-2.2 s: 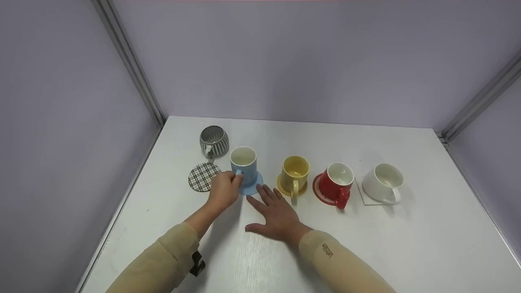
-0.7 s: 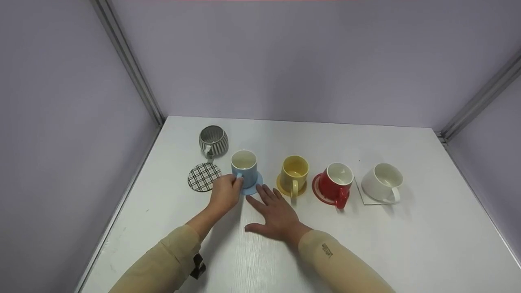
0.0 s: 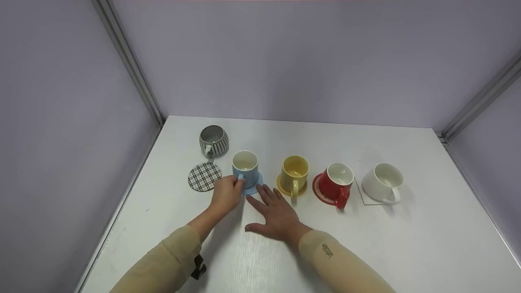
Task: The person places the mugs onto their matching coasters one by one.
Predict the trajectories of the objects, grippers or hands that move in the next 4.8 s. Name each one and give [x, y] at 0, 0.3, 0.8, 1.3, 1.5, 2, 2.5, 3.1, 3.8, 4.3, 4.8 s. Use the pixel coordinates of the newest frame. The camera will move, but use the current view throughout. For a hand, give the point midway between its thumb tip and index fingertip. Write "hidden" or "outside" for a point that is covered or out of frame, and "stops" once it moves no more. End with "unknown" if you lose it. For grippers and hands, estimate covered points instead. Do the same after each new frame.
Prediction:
left hand: [240, 184] [240, 184] [240, 185] [240, 186] [241, 186] [240, 186] [239, 187] [239, 187] [217, 170] [198, 158] [192, 156]

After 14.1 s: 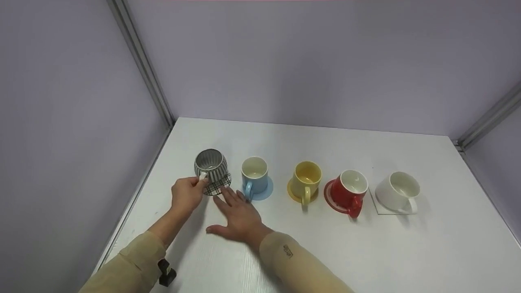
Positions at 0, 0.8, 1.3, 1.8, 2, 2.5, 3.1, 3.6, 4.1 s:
left hand: [205, 181] [205, 185] [205, 187] stops

